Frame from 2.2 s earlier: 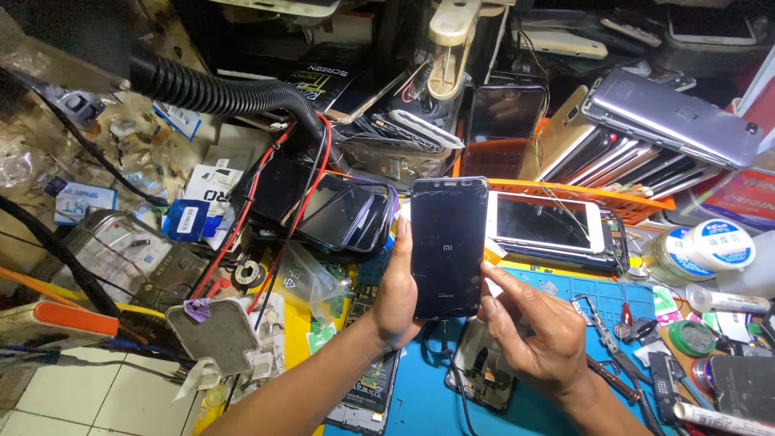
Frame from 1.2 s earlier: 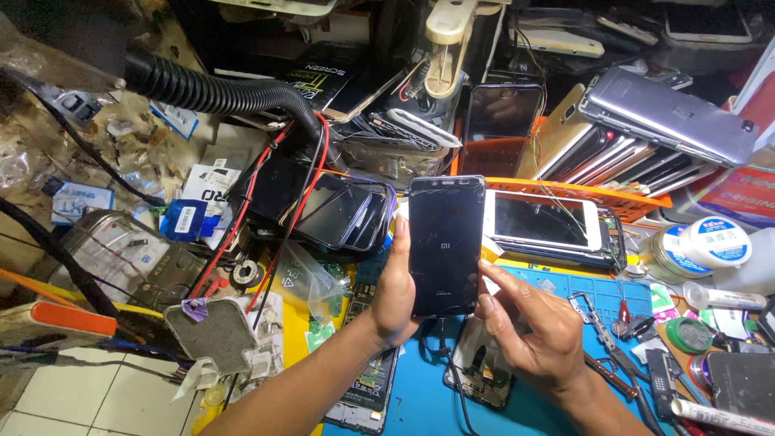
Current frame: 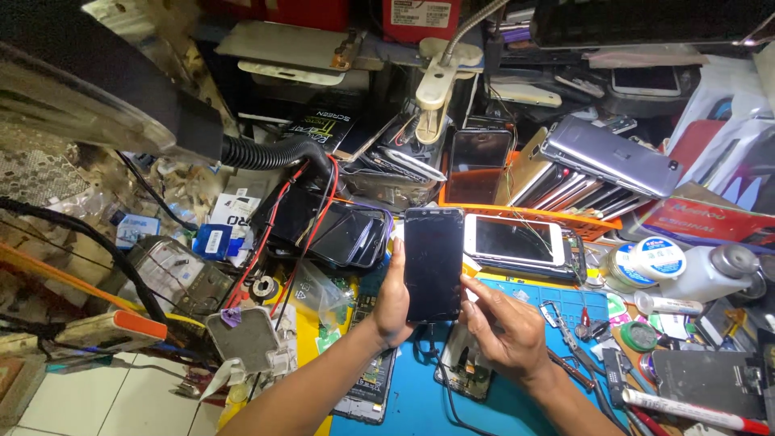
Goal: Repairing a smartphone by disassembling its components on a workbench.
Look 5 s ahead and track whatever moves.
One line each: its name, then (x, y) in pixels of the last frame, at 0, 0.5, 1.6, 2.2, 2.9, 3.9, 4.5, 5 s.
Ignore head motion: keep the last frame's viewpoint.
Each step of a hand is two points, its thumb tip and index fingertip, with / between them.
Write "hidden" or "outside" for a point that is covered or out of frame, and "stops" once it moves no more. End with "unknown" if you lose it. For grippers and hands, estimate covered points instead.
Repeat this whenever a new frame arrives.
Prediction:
black smartphone with open back: (432, 264) (435, 266) (438, 268) (440, 268) (439, 267) (436, 267) (443, 283) (446, 289)
orange battery: (469, 271) (470, 273) (473, 277) (471, 279) (472, 272) (471, 282) (472, 308) (473, 321)
left hand: (394, 239)/(450, 230) (396, 243)/(452, 239) (398, 240)/(455, 238) (402, 240)/(472, 268) (401, 239)/(451, 233) (400, 238)/(469, 264) (414, 247)/(481, 296) (417, 252)/(481, 304)
right hand: (466, 306)/(464, 279) (469, 304)/(466, 279) (459, 302)/(455, 279) (480, 286)/(486, 254) (456, 308)/(459, 276) (479, 291)/(484, 265) (479, 298)/(468, 288) (481, 298)/(474, 296)

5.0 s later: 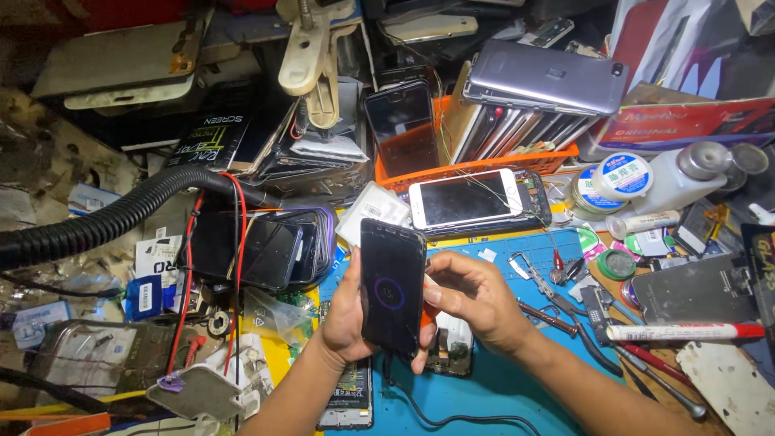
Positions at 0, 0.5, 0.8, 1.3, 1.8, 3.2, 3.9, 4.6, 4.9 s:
black smartphone with open back: (391, 287) (394, 288) (396, 285) (396, 283) (398, 283) (397, 265) stops
left hand: (355, 251)/(435, 290) (360, 251)/(439, 285) (361, 250)/(440, 281) (359, 248)/(440, 274) (359, 249)/(439, 282) (354, 241)/(416, 237) (359, 246)/(436, 259) (357, 244)/(432, 265) (349, 244)/(391, 225)
right hand: (424, 293)/(422, 287) (424, 295)/(423, 291) (428, 290)/(417, 284) (424, 289)/(413, 284) (427, 288)/(415, 282) (415, 290)/(405, 259) (432, 272)/(437, 229) (437, 260)/(441, 222) (402, 313)/(387, 288)

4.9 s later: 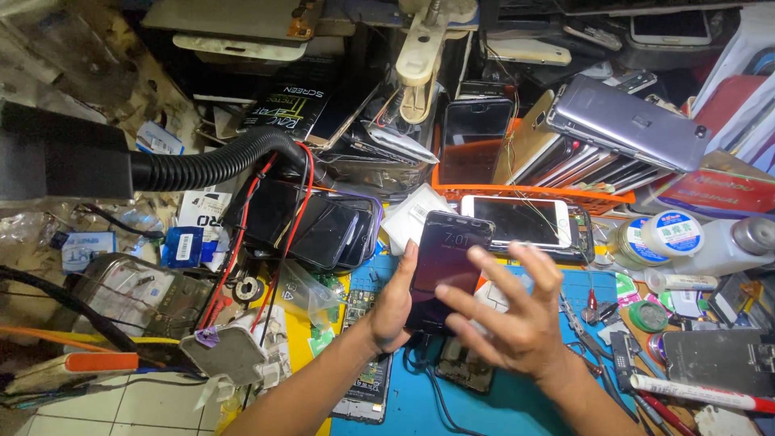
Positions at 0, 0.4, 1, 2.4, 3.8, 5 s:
black smartphone with open back: (444, 271) (444, 269) (429, 258) (445, 273) stops
left hand: (405, 240)/(439, 230) (406, 241)/(471, 249) (386, 232)/(459, 243) (407, 245)/(477, 262) (402, 243)/(465, 250) (408, 244)/(472, 266)
right hand: (450, 319)/(442, 291) (429, 340)/(425, 308) (422, 358)/(415, 325) (481, 291)/(493, 253) (473, 309)/(479, 267) (465, 296)/(455, 272)

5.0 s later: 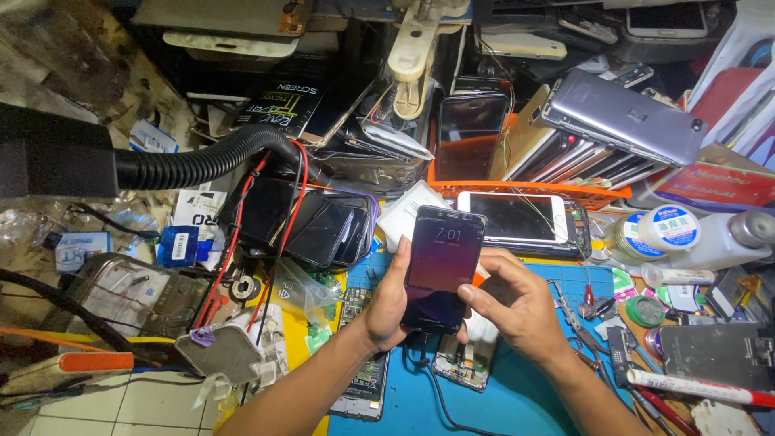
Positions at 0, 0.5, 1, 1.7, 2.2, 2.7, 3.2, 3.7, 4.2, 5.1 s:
black smartphone with open back: (442, 269) (445, 270) (451, 257) (450, 265) (455, 266) (461, 260) (462, 261) (452, 251) stops
orange battery: (477, 282) (483, 285) (480, 286) (472, 288) (478, 309) (481, 304) (477, 306) (470, 285) stops
left hand: (405, 240)/(469, 261) (409, 239)/(457, 241) (481, 326)/(444, 234) (476, 323)/(452, 274) (475, 328)/(442, 264) (475, 322)/(442, 243) (470, 319)/(439, 238) (465, 304)/(425, 229) (471, 301)/(426, 228) (473, 310)/(447, 239)
right hand: (462, 291)/(452, 268) (464, 287)/(472, 282) (464, 291)/(473, 284) (475, 292)/(469, 283) (480, 291)/(475, 286) (487, 290)/(474, 277) (487, 290)/(474, 277) (489, 273)/(486, 259) (474, 292)/(473, 258) (505, 269)/(504, 244)

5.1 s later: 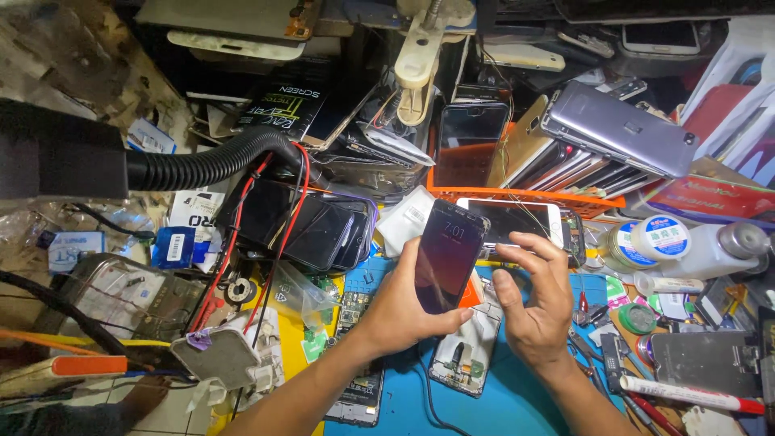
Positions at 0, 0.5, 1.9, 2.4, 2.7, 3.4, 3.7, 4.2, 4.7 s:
black smartphone with open back: (448, 258) (448, 261) (395, 250) (387, 258) (385, 257) (391, 260) (391, 250) (454, 283) (458, 288)
orange battery: (470, 293) (474, 295) (427, 259) (417, 267) (415, 267) (419, 266) (412, 259) (462, 320) (467, 324)
black charging cable: (429, 396) (429, 396) (463, 399) (474, 399) (469, 403) (449, 396) (456, 405) (545, 408) (553, 414)
left hand: (471, 315)/(445, 243) (474, 316)/(446, 240) (439, 283)/(406, 233) (435, 292)/(395, 239) (434, 291)/(399, 244) (436, 296)/(401, 239) (426, 285)/(408, 245) (419, 303)/(445, 346) (425, 311)/(448, 351)
right hand: (502, 274)/(502, 250) (479, 286)/(477, 276) (419, 347)/(423, 349) (427, 321)/(420, 320) (430, 324)/(423, 325) (433, 325)/(427, 325) (443, 325)/(437, 330) (490, 297)/(485, 280) (485, 304)/(478, 292)

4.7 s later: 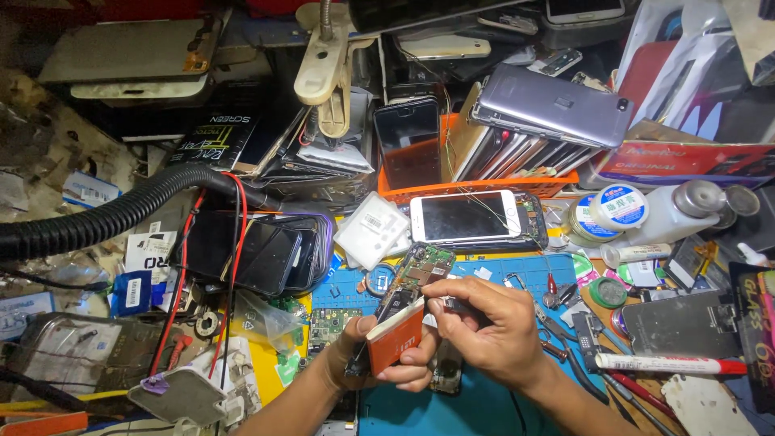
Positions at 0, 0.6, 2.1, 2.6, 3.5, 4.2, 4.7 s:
black smartphone with open back: (406, 294) (403, 295) (354, 275) (351, 283) (368, 276) (362, 283) (366, 291)
orange battery: (396, 337) (397, 338) (489, 299) (485, 302) (489, 290) stops
black charging cable: (517, 408) (510, 409) (563, 387) (547, 386) (502, 403) stops
left hand: (369, 324)/(406, 360) (381, 328)/(409, 359) (341, 279)/(393, 232) (370, 300)/(377, 230) (418, 318)/(410, 243) (412, 306)/(403, 249) (414, 306)/(407, 254)
right hand: (435, 307)/(425, 295) (438, 305)/(424, 291) (508, 283)/(502, 276) (490, 279)/(493, 280) (435, 307)/(433, 288) (427, 313)/(422, 296) (435, 308)/(427, 301)

